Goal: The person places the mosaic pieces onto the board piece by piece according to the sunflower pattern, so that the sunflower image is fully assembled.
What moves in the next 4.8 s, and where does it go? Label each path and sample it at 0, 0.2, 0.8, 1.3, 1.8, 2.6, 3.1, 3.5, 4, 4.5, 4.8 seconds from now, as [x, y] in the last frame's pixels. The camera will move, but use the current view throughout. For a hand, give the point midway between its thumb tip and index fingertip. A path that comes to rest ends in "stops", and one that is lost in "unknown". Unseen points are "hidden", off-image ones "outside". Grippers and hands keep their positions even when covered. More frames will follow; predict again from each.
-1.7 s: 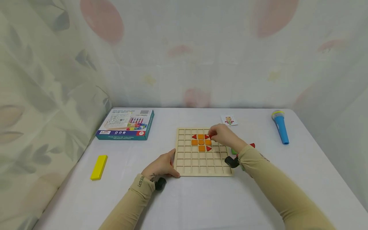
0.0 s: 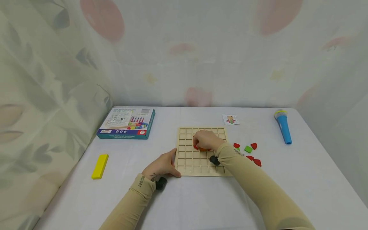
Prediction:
green square tile: [248, 149] [248, 149] [248, 149] [248, 149] [247, 149] [214, 148] [203, 154] stops
right hand: [192, 147] [192, 147] [197, 137] [233, 135] [244, 151] [212, 146] [202, 152] [200, 153] [217, 142] [234, 150] [233, 150]

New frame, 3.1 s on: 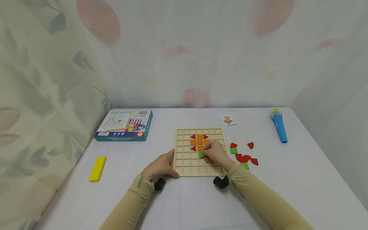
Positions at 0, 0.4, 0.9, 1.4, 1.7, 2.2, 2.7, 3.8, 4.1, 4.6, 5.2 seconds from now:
green square tile: [234, 151] [234, 151] [233, 151] [233, 152] [232, 152] [227, 147] [206, 159] [202, 162] stops
right hand: [199, 153] [198, 154] [214, 142] [231, 149] [230, 150] [223, 146] [203, 157] [201, 158] [217, 148] [241, 165] [239, 168]

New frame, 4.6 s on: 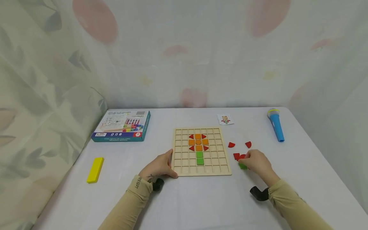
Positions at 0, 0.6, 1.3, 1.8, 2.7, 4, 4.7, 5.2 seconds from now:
green square tile: [243, 166] [241, 168] [205, 166] [201, 169] stops
red quarter-circle tile: [231, 145] [231, 145] [231, 145] [231, 145] [231, 145] [231, 144] [209, 144] [207, 154]
right hand: [239, 164] [237, 167] [202, 164] [196, 168] [198, 167] [227, 145] [202, 142] [203, 153]

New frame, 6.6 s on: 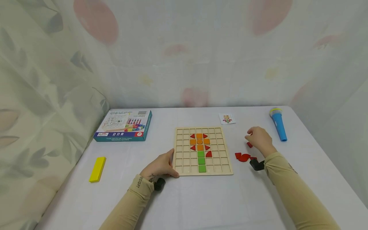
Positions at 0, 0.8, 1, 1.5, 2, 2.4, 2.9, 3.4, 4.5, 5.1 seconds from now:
red quarter-circle tile: [250, 144] [246, 139] [235, 137] [215, 153] stops
red quarter-circle tile: [238, 155] [238, 155] [238, 155] [238, 155] [238, 155] [238, 155] [238, 155] [237, 154] [230, 150] [208, 160]
right hand: [244, 137] [241, 143] [229, 140] [211, 152] [211, 154] [210, 154] [219, 141] [232, 156] [226, 153] [207, 161]

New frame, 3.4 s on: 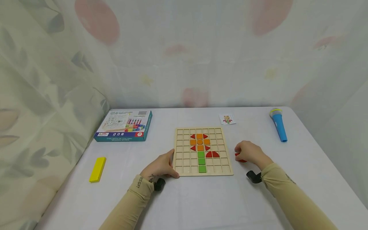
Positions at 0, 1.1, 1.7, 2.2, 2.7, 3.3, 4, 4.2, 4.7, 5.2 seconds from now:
red quarter-circle tile: [237, 155] [230, 150] [209, 161] stops
red quarter-circle tile: [247, 156] [247, 156] [247, 156] [247, 156] [247, 156] [247, 156] [247, 156] [247, 156] [245, 156] [241, 150]
right hand: [232, 156] [226, 153] [207, 161] [207, 162] [206, 159] [206, 159] [231, 146] [239, 152] [244, 157] [239, 153]

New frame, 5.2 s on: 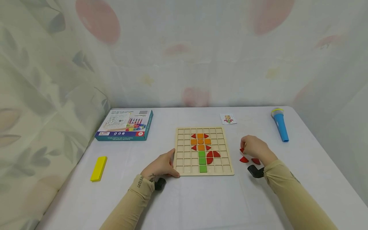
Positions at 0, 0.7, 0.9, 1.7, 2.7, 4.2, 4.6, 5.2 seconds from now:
red quarter-circle tile: [242, 149] [198, 145] [195, 151] [193, 155] [194, 155] [194, 155] [194, 155] hidden
red quarter-circle tile: [244, 160] [244, 160] [244, 160] [244, 160] hidden [205, 140] [188, 150] [187, 155]
right hand: [240, 153] [194, 145] [190, 150] [190, 155] [220, 147] [201, 143] [185, 150] [183, 155]

